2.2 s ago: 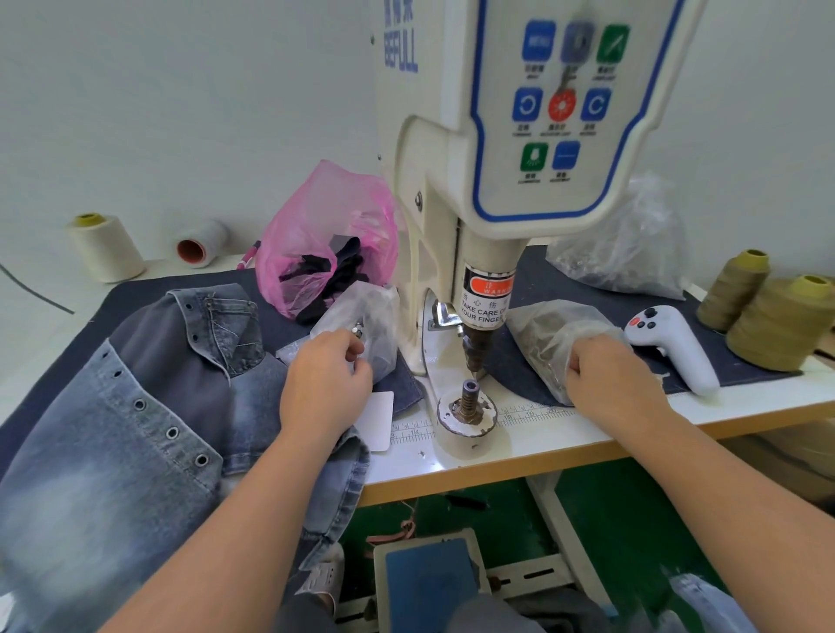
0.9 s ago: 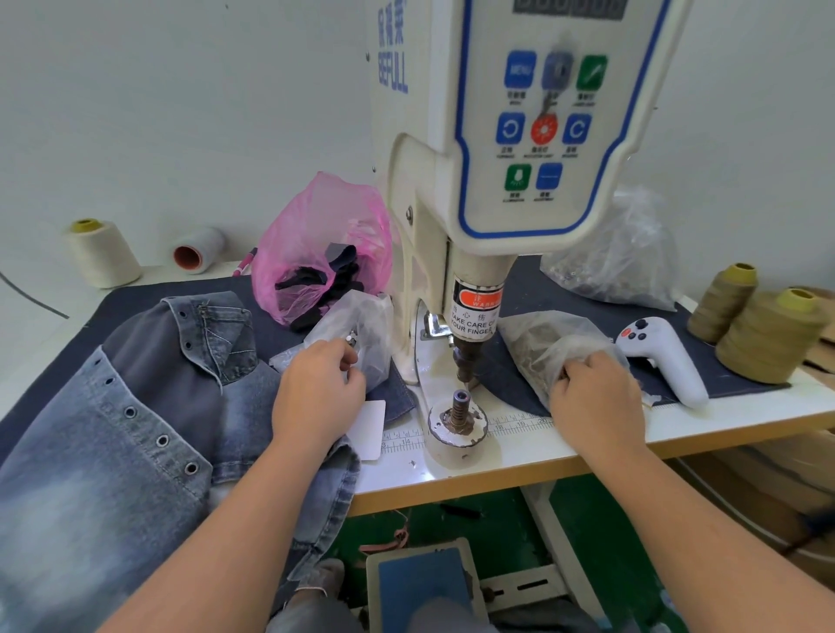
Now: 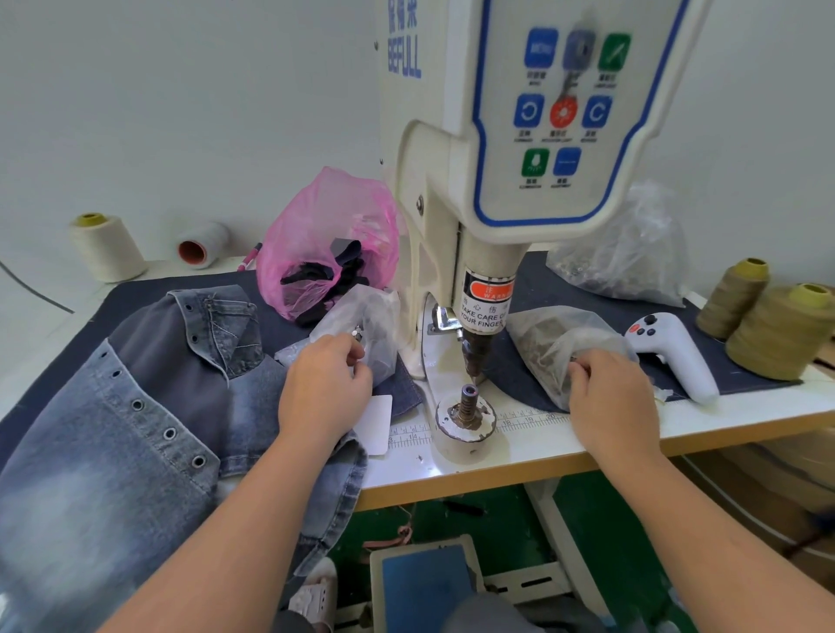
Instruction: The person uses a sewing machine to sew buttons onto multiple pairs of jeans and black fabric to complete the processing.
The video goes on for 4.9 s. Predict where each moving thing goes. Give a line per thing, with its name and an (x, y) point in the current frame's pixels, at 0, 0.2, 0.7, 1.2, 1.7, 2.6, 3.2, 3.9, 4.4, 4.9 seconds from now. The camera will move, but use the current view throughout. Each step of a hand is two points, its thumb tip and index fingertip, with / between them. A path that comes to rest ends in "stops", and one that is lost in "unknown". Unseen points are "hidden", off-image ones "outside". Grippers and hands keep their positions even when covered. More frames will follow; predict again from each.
small metal rivet: hidden hidden hidden hidden hidden (514, 372) (493, 376) (481, 381) (472, 375) (471, 375)
right hand: (580, 362)/(578, 373) (579, 366)/(577, 374) (574, 373)/(571, 365) (591, 365)/(583, 371) (583, 364)/(585, 373) (509, 377)/(516, 380) (484, 382)/(484, 382) (482, 383)/(481, 362) (472, 381)/(478, 356) (480, 388)/(490, 361)

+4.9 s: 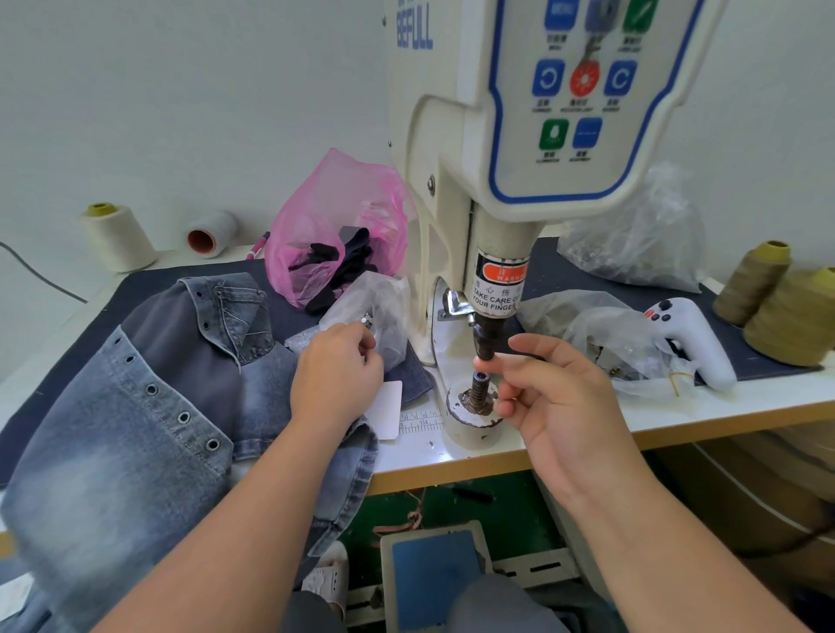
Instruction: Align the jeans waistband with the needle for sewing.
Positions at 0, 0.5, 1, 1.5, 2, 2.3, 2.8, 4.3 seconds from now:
grey-blue denim shorts: (172, 424) (172, 424) (172, 424) (245, 436) (248, 445) (319, 575) (475, 558) (492, 501)
left hand: (363, 347)/(369, 343) (364, 348)/(369, 344) (362, 331)/(370, 324) (247, 326)/(201, 303) (272, 267)/(265, 247) (349, 409)/(400, 325) (449, 448)/(505, 368) (459, 373)/(450, 393)
right hand: (492, 373)/(502, 346) (516, 379)/(512, 350) (512, 380)/(510, 360) (509, 386)/(507, 368) (514, 391)/(514, 374) (506, 402)/(509, 395) (541, 434)/(501, 413) (535, 400)/(508, 380)

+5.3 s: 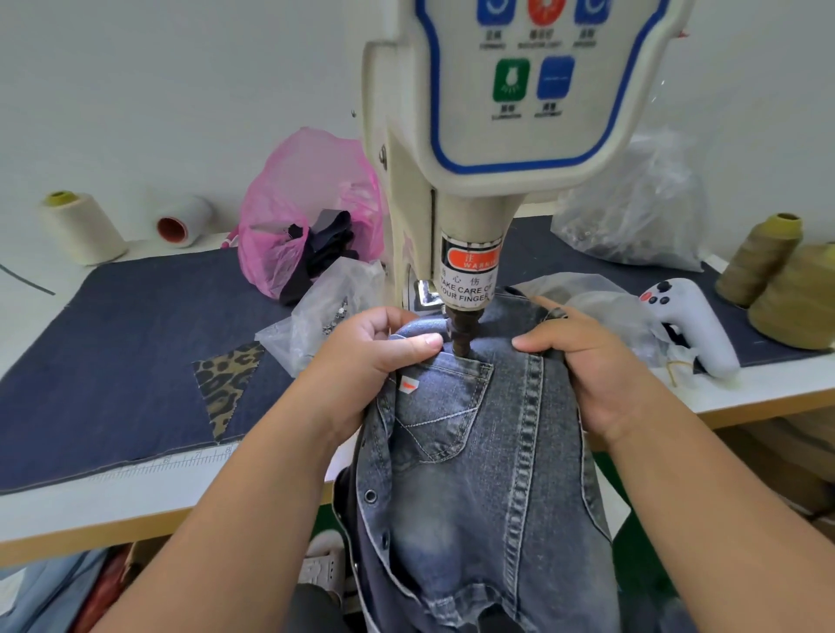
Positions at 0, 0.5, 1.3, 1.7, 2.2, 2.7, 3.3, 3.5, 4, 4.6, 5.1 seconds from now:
grey-blue denim shorts: (476, 476) (478, 481) (499, 517) (542, 561) (494, 550) (465, 512) (462, 498) (454, 505) (447, 502) (460, 491) (466, 482)
left hand: (439, 350)/(431, 337) (448, 362)/(456, 371) (482, 369)/(495, 398) (528, 475)/(519, 455) (420, 454)/(448, 435) (433, 374)/(450, 378) (439, 403)/(436, 387) (422, 412)/(443, 397) (419, 408)/(443, 381) (440, 329)/(439, 332) (426, 310)/(393, 342)
right hand: (509, 356)/(468, 317) (509, 364)/(458, 319) (552, 425)/(491, 358) (566, 477)/(475, 387) (511, 442)/(479, 395) (490, 425)/(479, 376) (507, 408)/(479, 353) (510, 377)/(482, 357) (517, 379)/(506, 345) (472, 405)/(486, 358) (486, 368)/(466, 348)

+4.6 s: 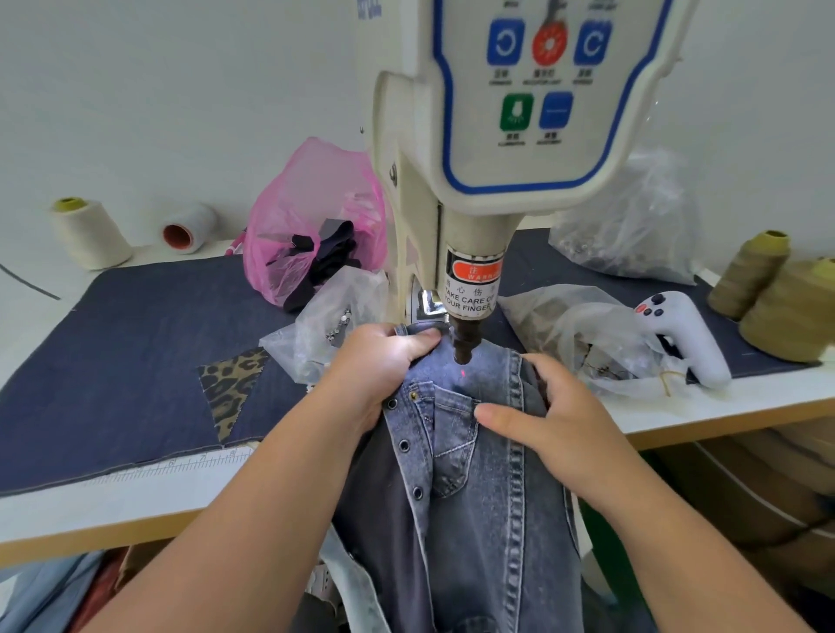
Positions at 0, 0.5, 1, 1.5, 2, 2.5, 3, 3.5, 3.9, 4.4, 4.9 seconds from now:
left hand: (441, 337)/(440, 340) (428, 318)/(394, 350) (414, 377)/(419, 365) (413, 388)/(416, 373) stops
right hand: (472, 411)/(486, 366) (486, 375)/(466, 356) (477, 375)/(455, 355) (473, 379)/(464, 353) (474, 377)/(467, 351) (478, 378)/(468, 352) (475, 375)/(467, 350) (471, 381)/(467, 351) (484, 374)/(467, 350) stops

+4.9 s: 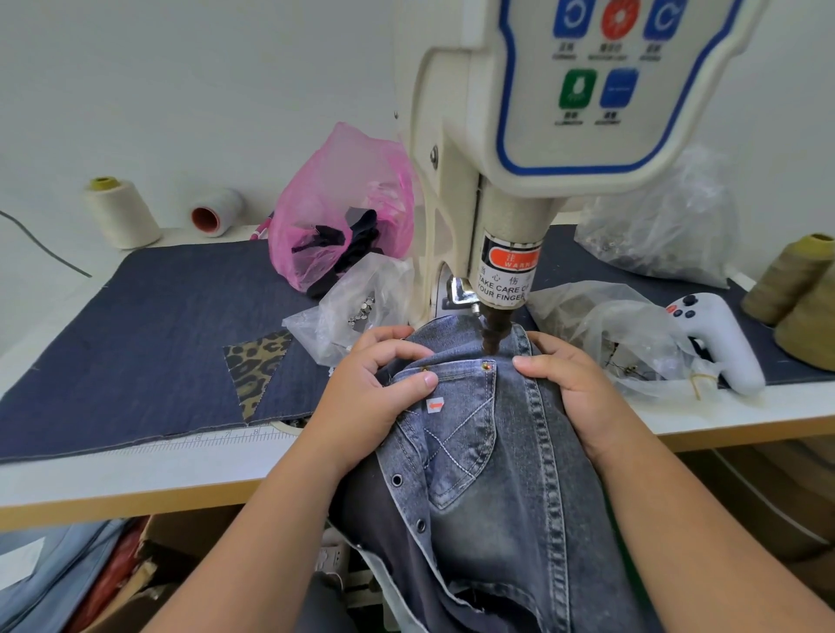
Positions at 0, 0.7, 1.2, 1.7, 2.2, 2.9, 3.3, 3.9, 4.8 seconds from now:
grey-blue denim shorts: (479, 486) (482, 489) (506, 517) (507, 526) (522, 554) (589, 571) (575, 552) (576, 550) (419, 614)
left hand: (436, 382)/(441, 363) (444, 396)/(441, 358) (436, 431)/(448, 379) (477, 487)/(492, 446) (507, 462)/(538, 454) (490, 609)/(477, 538) (523, 599)/(495, 539) (475, 510)/(421, 491) (538, 409)/(426, 455)
right hand: (514, 369)/(494, 345) (519, 369)/(498, 344) (554, 425)/(522, 385) (562, 431)/(555, 387) (582, 447)/(612, 413) (613, 419)/(598, 390) (604, 414)/(560, 387) (665, 387)/(635, 371) (429, 552)/(469, 424)

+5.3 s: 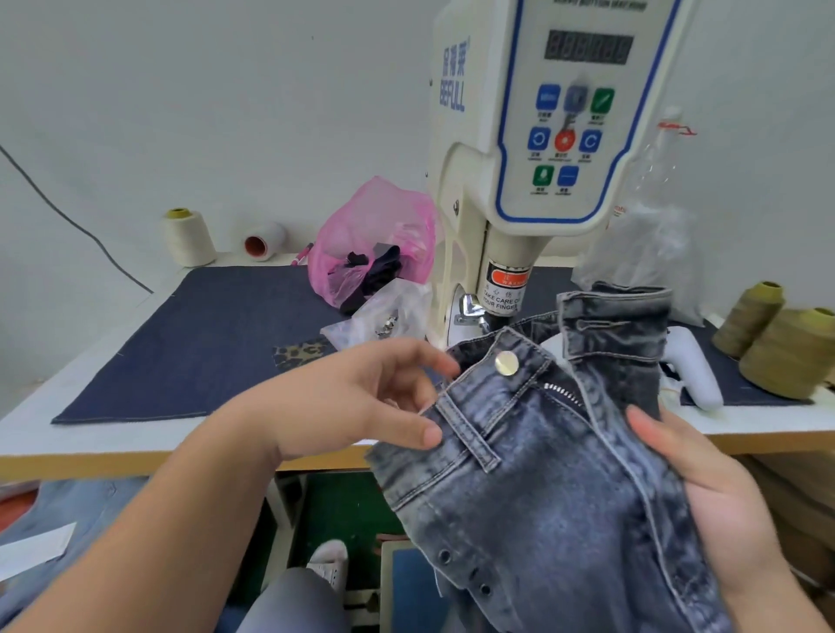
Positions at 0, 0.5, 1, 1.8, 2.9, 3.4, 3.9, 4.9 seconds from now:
grey-blue denim shorts: (561, 483) (510, 513) (505, 519) (558, 480) (369, 450) (334, 405) (294, 366) (260, 404)
left hand: (438, 452)/(460, 393) (498, 392)/(496, 386) (539, 363)/(519, 345) (482, 386)/(492, 329) (325, 263)/(362, 299) (279, 203)/(288, 221) (202, 196)/(209, 207) (291, 330)/(308, 330)
right hand: (620, 425)/(584, 398) (560, 436)/(597, 370) (516, 400)/(511, 375) (630, 327)/(603, 321) (380, 296)/(402, 279) unknown

